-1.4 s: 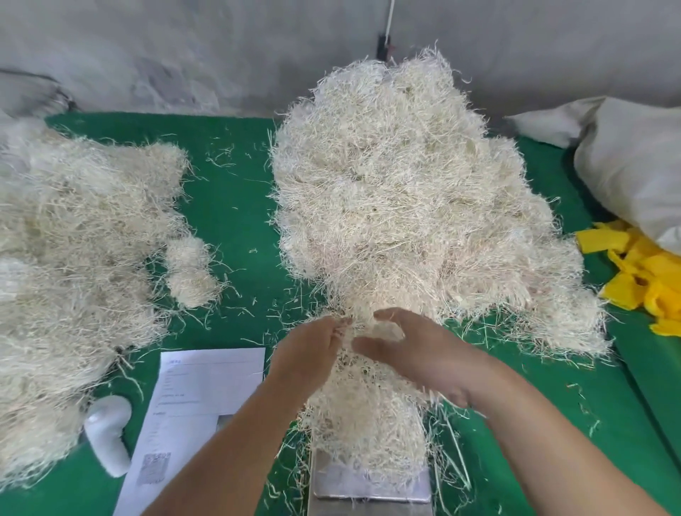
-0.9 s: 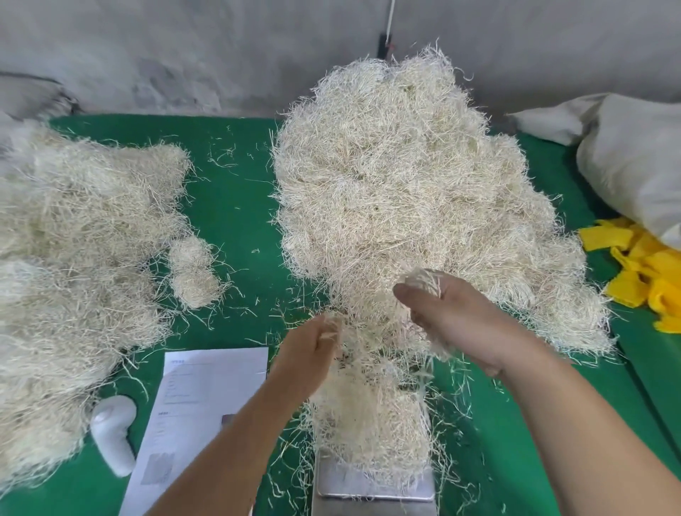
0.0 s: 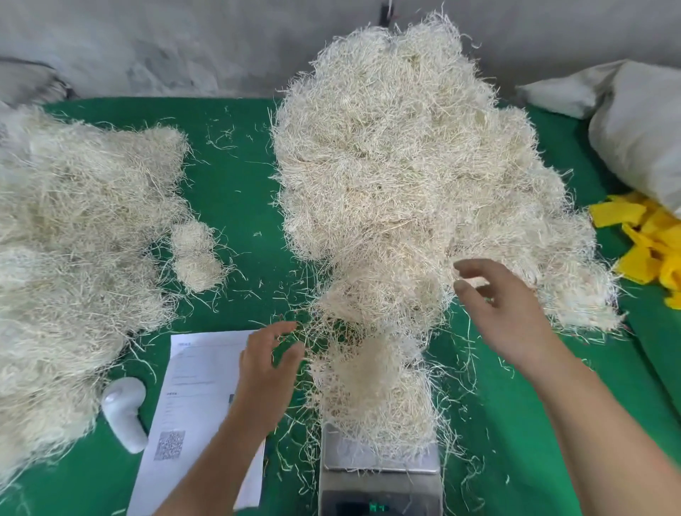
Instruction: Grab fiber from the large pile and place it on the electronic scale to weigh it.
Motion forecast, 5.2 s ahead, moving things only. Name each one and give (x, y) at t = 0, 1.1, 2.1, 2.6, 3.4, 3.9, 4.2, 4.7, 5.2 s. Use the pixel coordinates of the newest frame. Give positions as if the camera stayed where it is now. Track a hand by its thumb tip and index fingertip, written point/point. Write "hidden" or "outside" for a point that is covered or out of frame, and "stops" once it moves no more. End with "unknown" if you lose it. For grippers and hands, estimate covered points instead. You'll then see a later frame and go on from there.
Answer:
clump of pale straw fiber: (375, 396) (375, 396) (395, 259) (339, 260) (394, 286) (381, 267) (379, 275) (372, 270) (445, 240)
left hand: (301, 340)/(300, 324) (353, 376)/(341, 333) (381, 259)/(337, 197) unknown
right hand: (458, 282)/(455, 264) (432, 404)/(449, 347) (404, 281)/(445, 248) (345, 290)/(382, 224) (431, 223)/(438, 227) (350, 282)/(353, 251) (396, 212)/(393, 224) (380, 241)/(361, 217) (469, 180)/(449, 195)

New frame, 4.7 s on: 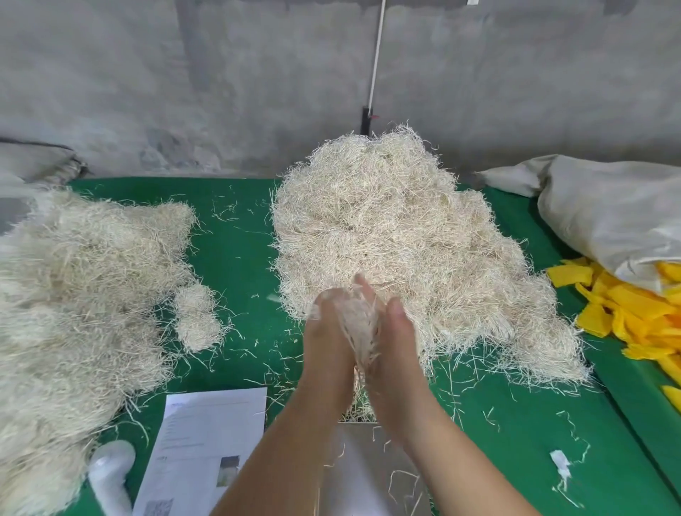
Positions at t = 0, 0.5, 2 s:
clump of pale straw fiber: (360, 322) (414, 295) (370, 286)
left hand: (342, 298)/(355, 295) (336, 256)/(340, 251) (370, 271)/(391, 286)
right hand: (364, 296)/(349, 279) (425, 252)/(411, 263) (363, 290)/(371, 255)

